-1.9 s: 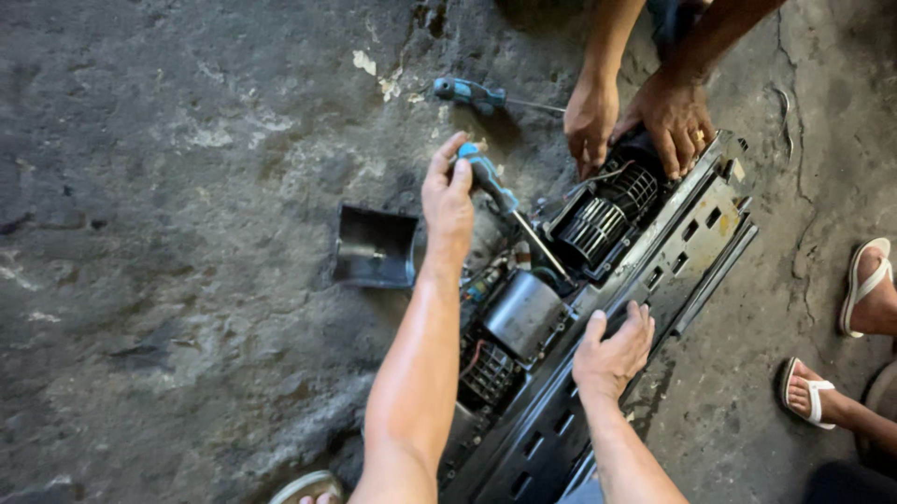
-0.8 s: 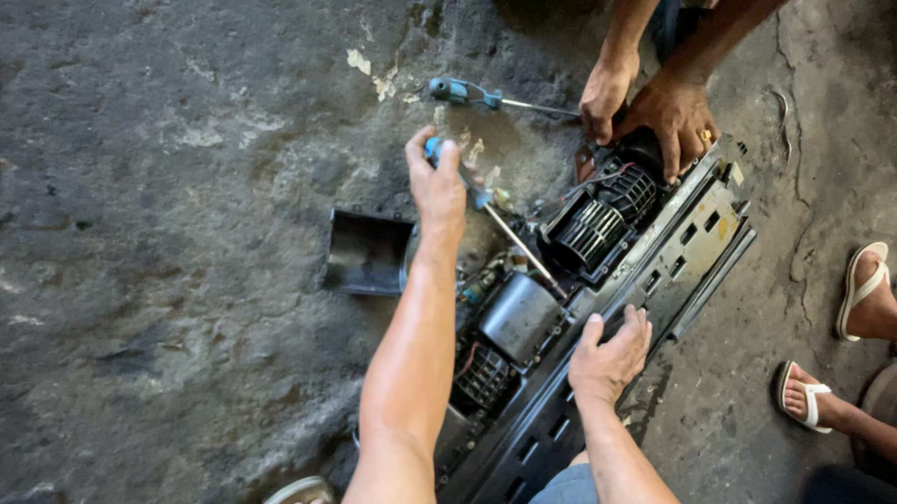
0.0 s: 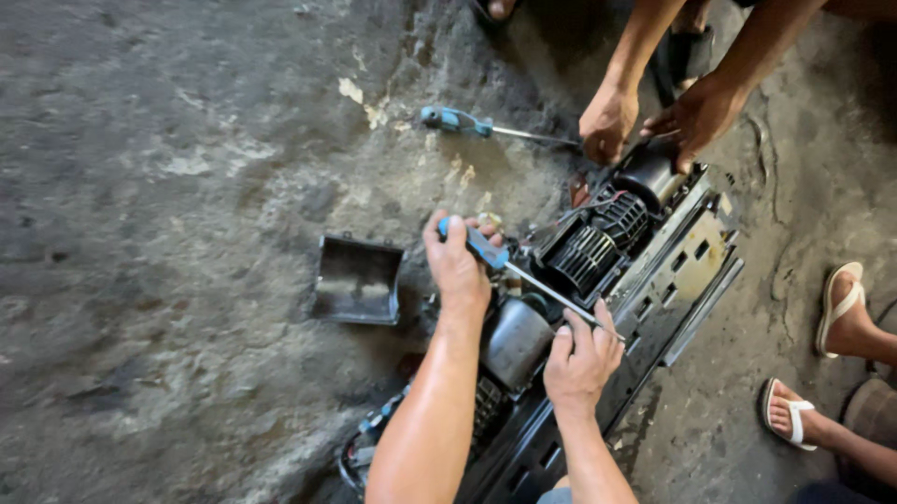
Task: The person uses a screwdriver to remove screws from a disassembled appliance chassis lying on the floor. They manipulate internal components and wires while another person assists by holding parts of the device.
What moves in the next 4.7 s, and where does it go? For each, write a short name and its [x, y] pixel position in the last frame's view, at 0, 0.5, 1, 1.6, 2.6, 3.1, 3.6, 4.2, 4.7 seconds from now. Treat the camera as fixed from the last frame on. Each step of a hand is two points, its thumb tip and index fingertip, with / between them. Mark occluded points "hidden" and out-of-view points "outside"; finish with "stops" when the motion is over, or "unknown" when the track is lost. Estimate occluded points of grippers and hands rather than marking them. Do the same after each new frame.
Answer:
blue and black screwdriver: [505, 263] [482, 265] [472, 259] [462, 253] [480, 249] [478, 246] [476, 248] [478, 246] [484, 242]
left hand: [456, 218]/[445, 210] [442, 209]/[426, 200] [440, 206]/[419, 196] [436, 203]/[411, 190] [459, 204]/[434, 182] [455, 204]/[430, 179] [450, 199]/[431, 180] [453, 202]/[431, 176] [458, 204]/[436, 176]

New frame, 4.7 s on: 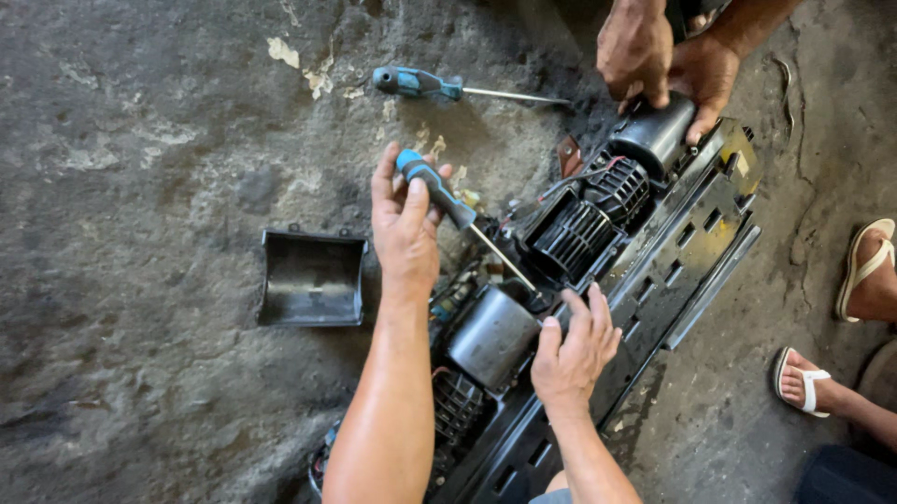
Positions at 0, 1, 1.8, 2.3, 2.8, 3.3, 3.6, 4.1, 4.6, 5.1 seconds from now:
blue and black screwdriver: [465, 220] [464, 226] [423, 240] [427, 236] [367, 195] [400, 197] stops
left hand: [421, 183]/[395, 149] [432, 183]/[394, 157] [371, 181]/[364, 163] [373, 177]/[372, 163] [370, 168]/[335, 145] [530, 278]/[527, 283] [534, 286]/[527, 290] [532, 312]/[533, 309] [529, 307]/[528, 304] [528, 320]/[521, 308]
right hand: [549, 321]/[566, 296] [549, 321]/[572, 296] [557, 311]/[564, 300] [543, 275]/[548, 271] [637, 257]/[639, 260] [630, 260]/[632, 264] [626, 262]/[629, 266] [626, 261]/[628, 267] [625, 264]/[628, 268] [621, 267]/[626, 272]

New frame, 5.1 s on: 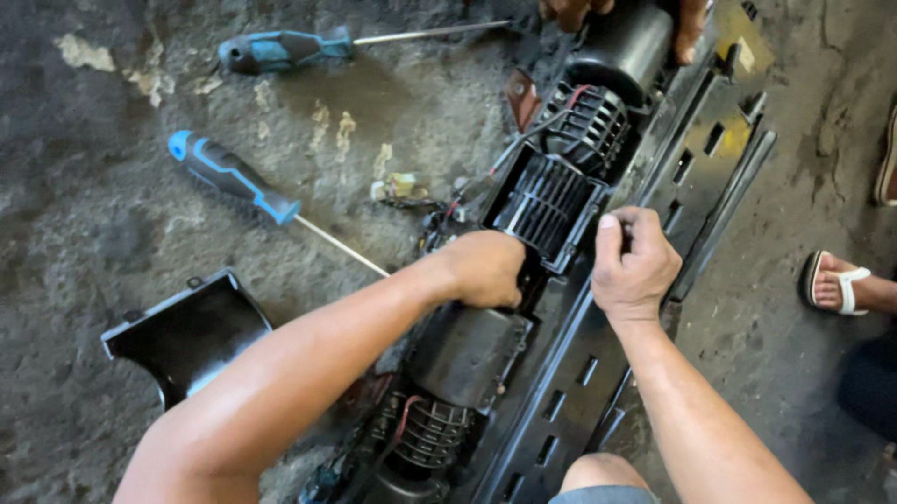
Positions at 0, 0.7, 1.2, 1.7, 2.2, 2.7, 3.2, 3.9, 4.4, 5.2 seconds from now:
left hand: [510, 297]/[502, 283] [516, 304]/[514, 280] [527, 293]/[515, 282] [529, 293]/[520, 280] [529, 295]/[518, 285] [528, 298]/[516, 285] [528, 295]/[510, 284] [523, 288]/[509, 281] [524, 297]/[509, 284] [506, 303]/[507, 284]

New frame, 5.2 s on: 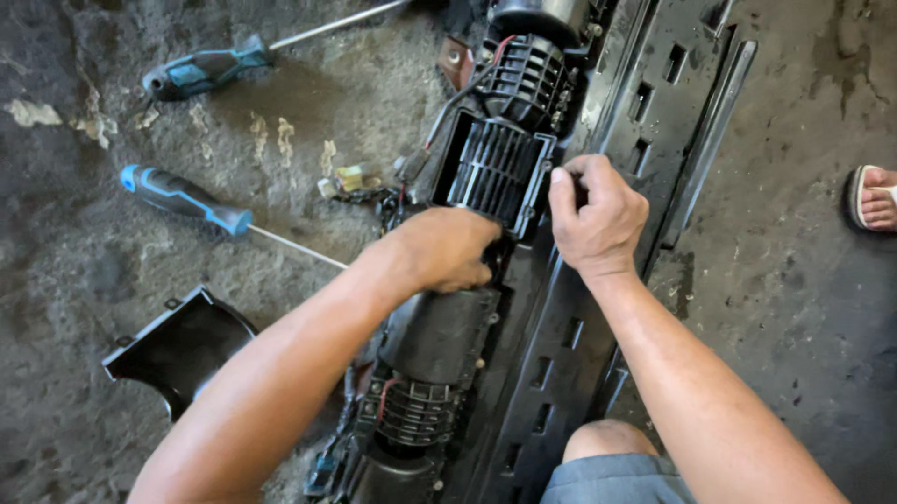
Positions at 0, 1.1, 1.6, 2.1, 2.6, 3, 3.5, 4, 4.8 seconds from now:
left hand: [477, 270]/[479, 250] [484, 282]/[478, 254] [505, 260]/[488, 238] [498, 237]/[497, 228] [499, 242]/[496, 229] [500, 248]/[491, 234] [492, 242]/[489, 232] [512, 255]/[500, 230] [505, 266]/[503, 235]
right hand: [560, 169]/[569, 173] [567, 179]/[578, 182] [558, 216]/[551, 199] [513, 238]/[517, 225] [513, 237]/[513, 229] [526, 240]/[531, 232] [523, 245]/[532, 232] [513, 242]/[522, 228] [581, 236]/[575, 227]

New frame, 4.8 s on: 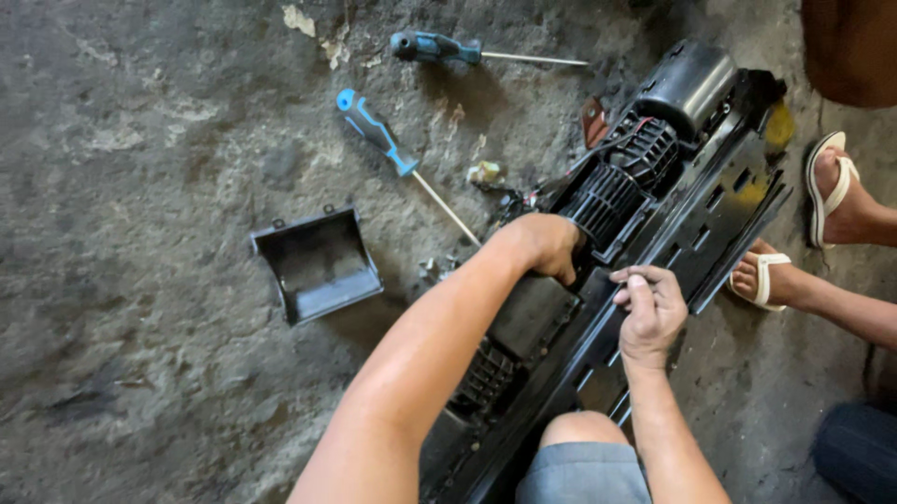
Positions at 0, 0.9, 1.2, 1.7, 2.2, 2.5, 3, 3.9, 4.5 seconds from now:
left hand: [565, 286]/[565, 263] [559, 290]/[573, 266] [561, 288]/[566, 267] [562, 263]/[558, 261] [564, 273]/[558, 262] [566, 294]/[559, 266] [570, 302]/[559, 271] [562, 286]/[550, 267] [562, 286]/[546, 273]
right hand: [638, 279]/[633, 271] [623, 273]/[628, 260] [600, 276]/[600, 263] [595, 273]/[589, 265] [593, 273]/[590, 266] [598, 273]/[588, 265] [589, 276]/[586, 268] [584, 291]/[580, 285] [674, 266]/[675, 247]

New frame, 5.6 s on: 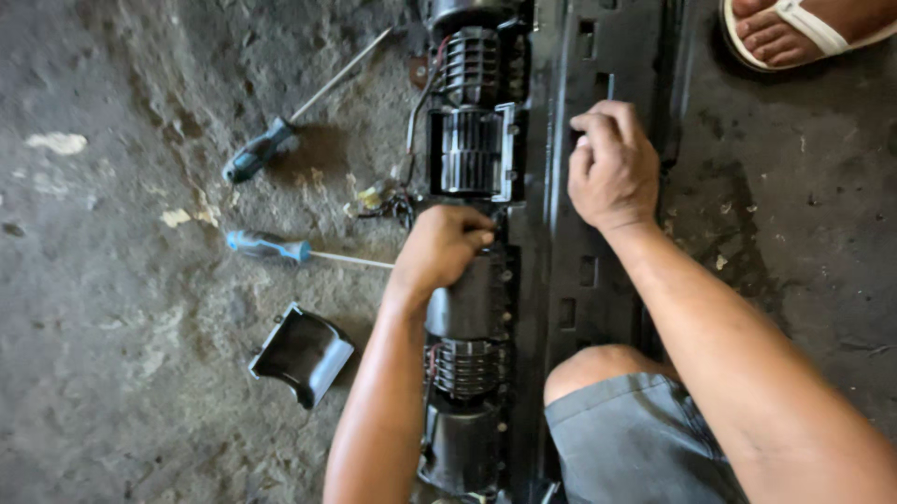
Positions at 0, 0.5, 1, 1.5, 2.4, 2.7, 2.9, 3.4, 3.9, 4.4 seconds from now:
left hand: [489, 236]/[490, 223] [479, 232]/[480, 228] [481, 234]/[479, 226] [491, 227]/[486, 217] [506, 213]/[504, 194] [513, 205]/[508, 194] [508, 202]/[511, 188] [513, 201]/[501, 198] [512, 208]/[512, 199] [476, 209]/[482, 199]
right hand: [587, 140]/[579, 126] [585, 148]/[587, 124] [577, 151]/[580, 128] [587, 144]/[584, 123] [599, 123]/[596, 113] [599, 120]/[597, 113] [599, 120]/[595, 110] stops

